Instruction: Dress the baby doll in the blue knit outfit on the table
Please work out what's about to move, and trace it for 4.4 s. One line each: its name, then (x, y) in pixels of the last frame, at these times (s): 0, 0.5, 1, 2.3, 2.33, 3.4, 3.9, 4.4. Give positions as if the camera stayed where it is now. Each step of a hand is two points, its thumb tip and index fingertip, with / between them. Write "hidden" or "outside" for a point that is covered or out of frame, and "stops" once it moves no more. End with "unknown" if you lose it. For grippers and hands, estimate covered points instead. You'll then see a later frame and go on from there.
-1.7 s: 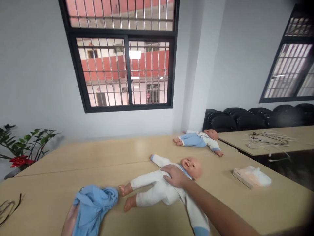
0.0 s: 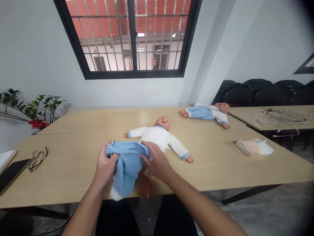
blue knit overalls: (127, 165) (141, 171) (138, 171) (150, 172) (150, 172) (149, 167) (147, 163) (147, 156)
left hand: (118, 149)/(113, 143) (120, 153)/(122, 154) (131, 156)/(135, 145) (134, 159)/(132, 148) (135, 159)/(133, 148) (145, 141)/(146, 139) (143, 139)/(146, 137) (143, 135)/(146, 134)
right hand: (143, 155)/(141, 143) (157, 151)/(155, 138) (151, 151)/(151, 145) (185, 132)/(186, 140) (185, 131)/(187, 139) (157, 136)/(158, 141) (151, 145)/(149, 143) (150, 150)/(145, 145)

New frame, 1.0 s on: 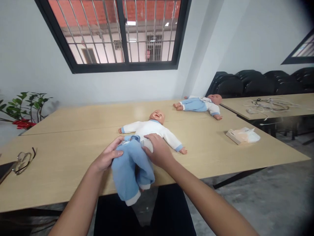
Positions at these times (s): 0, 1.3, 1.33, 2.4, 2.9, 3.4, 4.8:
blue knit overalls: (132, 165) (142, 166) (142, 166) (143, 161) (141, 157) (141, 150) (147, 145)
left hand: (123, 151)/(128, 140) (125, 154)/(123, 142) (126, 153)/(124, 142) (138, 135)/(140, 133) (136, 133)/(140, 131) (136, 129)/(140, 128) (139, 136)/(144, 135)
right hand: (145, 145)/(144, 139) (177, 123)/(179, 132) (177, 122)/(179, 131) (150, 130)/(152, 134) (144, 139)/(143, 137) (143, 144)/(139, 140) (147, 140)/(143, 136)

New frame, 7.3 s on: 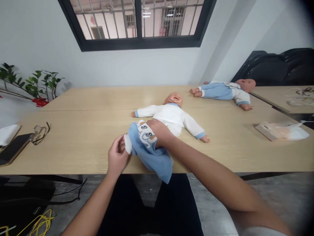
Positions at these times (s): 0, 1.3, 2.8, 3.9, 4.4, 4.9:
baby doll in white bodysuit: (169, 120) (162, 118) (169, 119) stops
blue knit overalls: (149, 149) (160, 136) (172, 129) (168, 124) (168, 129) (166, 127)
left hand: (131, 145)/(126, 135) (129, 145)/(121, 139) (165, 118)/(162, 110) (165, 96)/(168, 103) (172, 114)/(175, 115) (172, 114)/(179, 116)
right hand: (144, 137)/(143, 132) (170, 115)/(166, 116) (186, 106)/(181, 107) (182, 110)/(174, 109) (180, 113)/(170, 112) (181, 111)/(174, 109)

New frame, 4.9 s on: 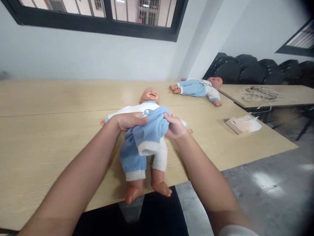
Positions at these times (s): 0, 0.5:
left hand: (151, 119)/(160, 118) (144, 108)/(153, 116)
right hand: (162, 113)/(154, 110) (162, 125)/(149, 121)

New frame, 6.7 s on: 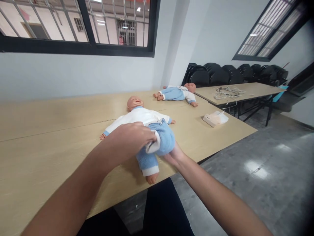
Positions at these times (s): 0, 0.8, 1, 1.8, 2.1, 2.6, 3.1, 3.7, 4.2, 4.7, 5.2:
baby doll in white bodysuit: (142, 121) (144, 121) (144, 121) (148, 120) (150, 122) (152, 123) (149, 125) stops
blue knit overalls: (158, 144) (159, 143) (157, 143) (165, 144) (163, 141) (164, 138) (159, 139) (158, 136) stops
right hand: (159, 130)/(153, 128) (158, 128)/(154, 127) (171, 124)/(157, 131) (170, 132)/(171, 121) (179, 144)/(189, 133) (189, 150)/(195, 145) (191, 156)/(194, 144) (186, 150)/(183, 150) (191, 144)/(187, 144) (193, 140)/(189, 142) (201, 162)/(199, 162)

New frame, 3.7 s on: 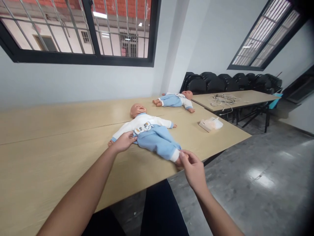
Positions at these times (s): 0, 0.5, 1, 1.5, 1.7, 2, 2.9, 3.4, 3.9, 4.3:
baby doll in white bodysuit: (146, 129) (147, 128) (146, 129) (147, 130) (146, 128) (145, 128) (136, 123) stops
blue knit overalls: (156, 140) (158, 138) (157, 138) (156, 139) (155, 141) (154, 142) (150, 146) (149, 142) (149, 142) (138, 143)
left hand: (140, 137)/(139, 137) (145, 143)/(148, 142) (144, 143)/(144, 143) (135, 135)/(135, 132) (136, 133)/(136, 134) unknown
right hand: (180, 152)/(179, 152) (185, 146)/(183, 147) (187, 143)/(184, 145) (194, 163)/(193, 163) (176, 169)/(177, 167) (163, 174)/(165, 170) (133, 125)/(133, 126) (135, 121)/(133, 123) (153, 118)/(152, 122) (150, 136)/(149, 136)

